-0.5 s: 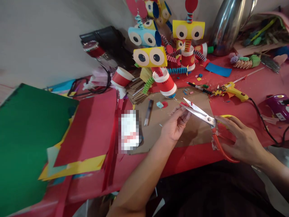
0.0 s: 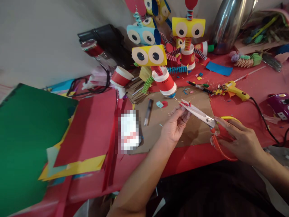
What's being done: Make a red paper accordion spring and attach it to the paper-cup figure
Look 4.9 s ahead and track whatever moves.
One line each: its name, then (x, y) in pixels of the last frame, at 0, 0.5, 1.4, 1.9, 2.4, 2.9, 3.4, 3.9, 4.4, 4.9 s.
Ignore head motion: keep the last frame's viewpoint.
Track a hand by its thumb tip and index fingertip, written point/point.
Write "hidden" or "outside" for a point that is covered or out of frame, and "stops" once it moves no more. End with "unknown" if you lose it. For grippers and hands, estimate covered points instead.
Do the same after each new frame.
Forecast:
scissors with yellow and red handles: (215, 125) (219, 118) (223, 120) stops
yellow hot glue gun: (232, 89) (232, 89) (232, 89) (232, 89) (232, 87) (234, 80) (220, 99) (223, 100) (218, 101) (218, 100)
right hand: (217, 134)/(212, 118) (221, 127)/(217, 113) (190, 106)/(188, 106) (189, 106)/(185, 109) (233, 92)/(234, 91) (231, 94)/(234, 93) (213, 108)/(218, 106) (217, 110)/(220, 107) (212, 112)/(215, 104) (214, 110)/(219, 106)

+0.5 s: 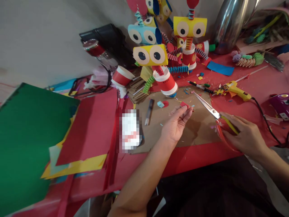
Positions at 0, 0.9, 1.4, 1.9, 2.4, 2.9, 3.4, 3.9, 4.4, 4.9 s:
yellow hot glue gun: (233, 89) (233, 89) (233, 89) (234, 87) (236, 80) (221, 99) (224, 100) (219, 101) (219, 101) (225, 99)
right hand: (222, 127)/(218, 113) (191, 106)/(189, 106) (190, 106)/(186, 109) (234, 92)/(235, 91) (233, 95)/(236, 93) (214, 108)/(220, 106) (218, 110)/(221, 107) (213, 112)/(216, 104) (215, 110)/(220, 106) (218, 108)/(222, 101)

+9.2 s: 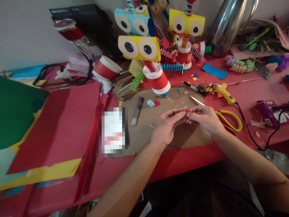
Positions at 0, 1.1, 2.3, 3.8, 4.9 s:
red paper accordion spring: (187, 112) hidden hidden hidden (168, 105)
left hand: (187, 112)/(185, 111) (174, 113)/(181, 115) (173, 112)/(180, 114) unknown
right hand: (184, 114)/(186, 114) (190, 116)/(185, 119) (187, 114)/(186, 118) (183, 139)/(181, 140) (185, 129)/(182, 130)

